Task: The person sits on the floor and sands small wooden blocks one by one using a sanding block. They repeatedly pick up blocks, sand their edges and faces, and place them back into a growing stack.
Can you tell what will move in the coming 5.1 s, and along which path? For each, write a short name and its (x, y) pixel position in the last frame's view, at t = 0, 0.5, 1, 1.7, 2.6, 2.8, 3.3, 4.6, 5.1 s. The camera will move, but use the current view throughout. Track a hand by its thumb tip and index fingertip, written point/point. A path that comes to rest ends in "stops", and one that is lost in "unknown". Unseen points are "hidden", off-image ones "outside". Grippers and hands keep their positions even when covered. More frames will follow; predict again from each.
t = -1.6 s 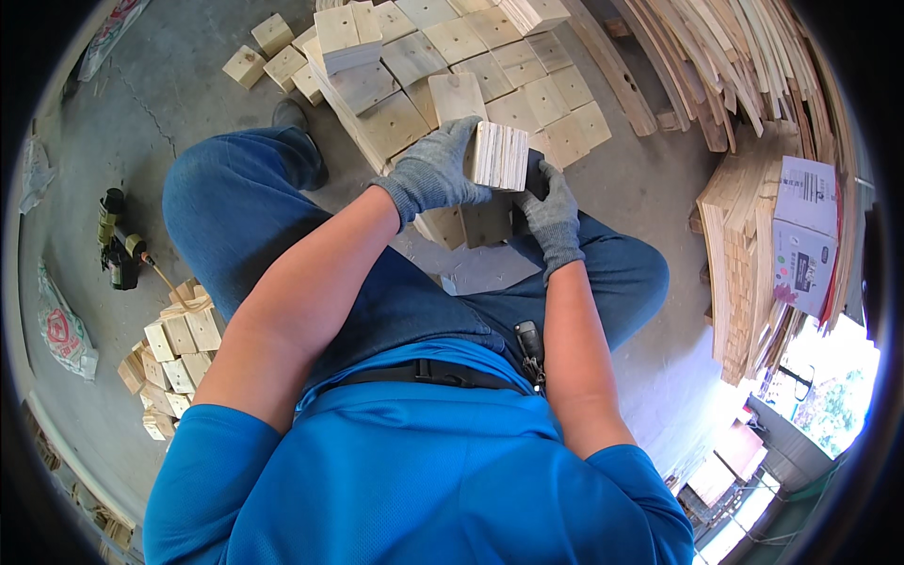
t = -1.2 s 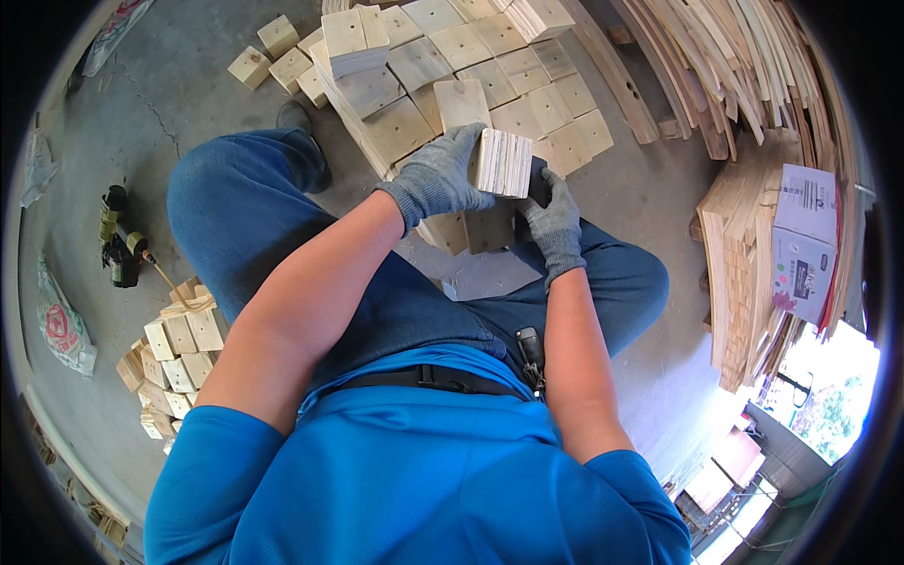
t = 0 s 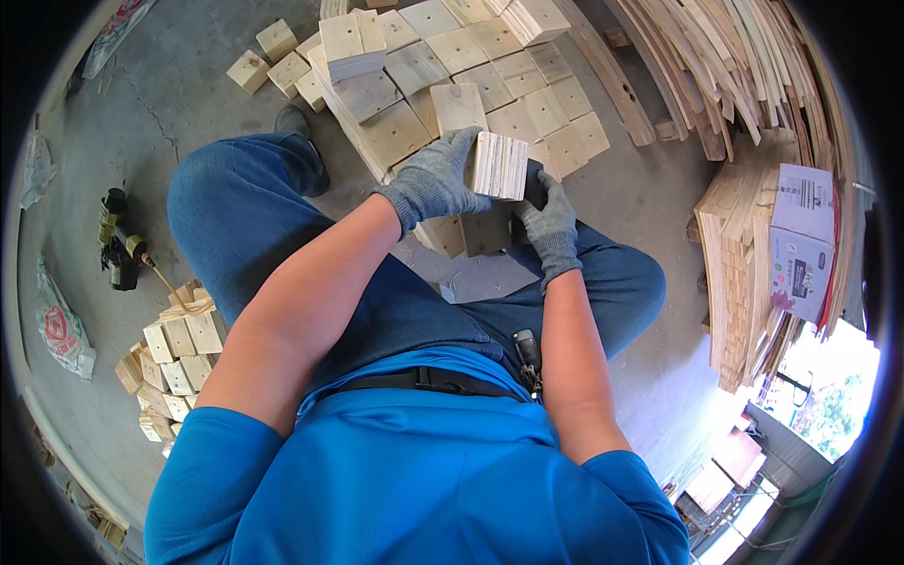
dark sanding block: (533, 185) (540, 184) (520, 181) (527, 195) (512, 203) (511, 188) (510, 162) (521, 134) (563, 153)
right hand: (512, 202)/(541, 175) (523, 195)/(557, 172) (504, 205)/(538, 161) (512, 223)/(543, 177) (500, 230)/(526, 180) (497, 219)/(522, 168) (497, 188)/(524, 140) (513, 145)/(521, 112) (551, 159)/(573, 124)

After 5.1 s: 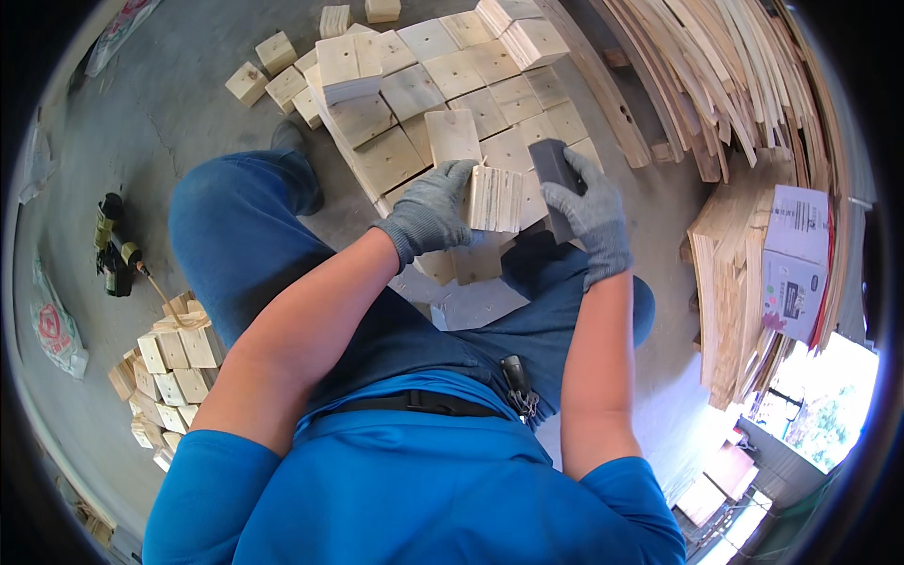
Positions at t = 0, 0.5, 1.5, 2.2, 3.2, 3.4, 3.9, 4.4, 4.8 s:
dark sanding block: (557, 184) (542, 231) (533, 216) (534, 226) (526, 220) (523, 216) (522, 214) (529, 223) (530, 227)
layered wooden block: (496, 199) (490, 205) (484, 196) (487, 199) (468, 191) stops
left hand: (477, 235)/(473, 163) (472, 243)/(476, 166) (453, 249)/(479, 185) (478, 214)/(480, 200) (407, 147)/(395, 153) (380, 180)/(367, 175) (375, 201)/(360, 175) (431, 219)/(449, 137) (456, 224)/(465, 150)
right hand: (545, 190)/(568, 154) (531, 240)/(560, 212) (526, 222)/(552, 198) (521, 234)/(551, 208) (515, 230)/(544, 203) (513, 226)/(540, 198) (512, 221)/(540, 194) (517, 231)/(547, 205) (517, 236)/(548, 209)

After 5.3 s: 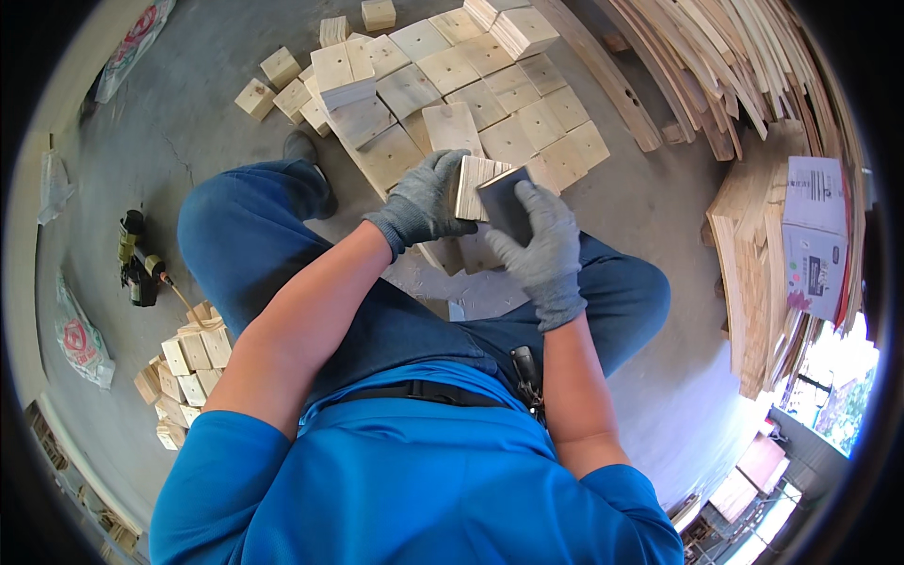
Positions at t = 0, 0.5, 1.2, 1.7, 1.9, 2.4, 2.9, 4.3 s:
dark sanding block: (507, 203) (491, 135) (488, 160) (488, 234) (495, 219) (506, 183) (507, 163) (484, 234)
right hand: (495, 236)/(524, 187) (482, 158)/(506, 116) (480, 187)/(501, 140) (485, 269)/(503, 216) (488, 252)/(507, 199) (494, 214)/(519, 164) (499, 190)/(522, 143) (480, 273)/(493, 218)

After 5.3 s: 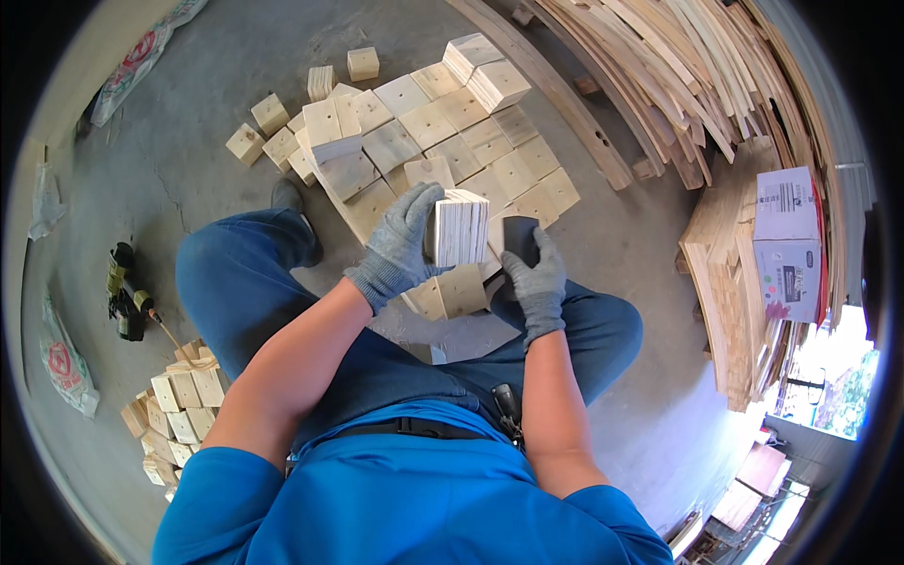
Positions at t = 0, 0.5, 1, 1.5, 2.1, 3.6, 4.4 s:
dark sanding block: (520, 246) (496, 256) (471, 267) stops
layered wooden block: (460, 229) (450, 218) (442, 195) (483, 212) (529, 182) (522, 118) (522, 117)
left hand: (450, 261)/(438, 191) (441, 252)/(420, 180) (443, 205)/(443, 187) (489, 275)/(469, 185) (485, 257)/(450, 181) (481, 245)/(465, 215) (483, 237)/(470, 206)
right hand: (505, 254)/(537, 231) (452, 268)/(474, 232) (477, 248)/(503, 225) (539, 236)/(474, 213) (564, 193)/(539, 179) (540, 116)/(541, 124) (576, 159)/(573, 157)

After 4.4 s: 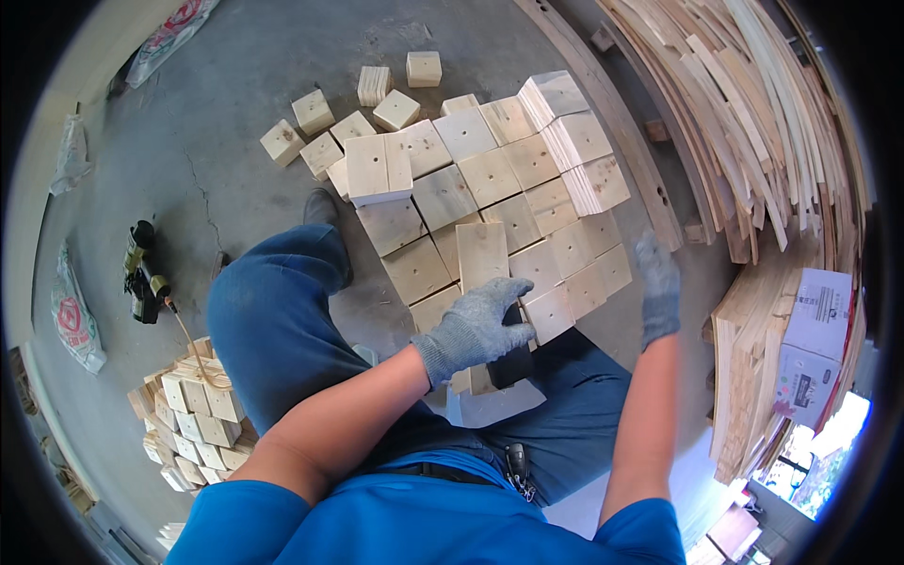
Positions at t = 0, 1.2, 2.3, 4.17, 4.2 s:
dark sanding block: (508, 359) (500, 336) (500, 337) (546, 338) (552, 340)
layered wooden block: (377, 168) (377, 175) (374, 161) (496, 281) (500, 285)
left hand: (529, 330)/(523, 286) (407, 206)/(403, 158) (367, 110)/(363, 118) (501, 321)/(482, 244) (504, 326)/(488, 249)
right hand: (642, 246)/(639, 237) (501, 353)/(533, 317) (508, 344)/(536, 315) (523, 357)/(566, 322) (529, 358)/(574, 326)

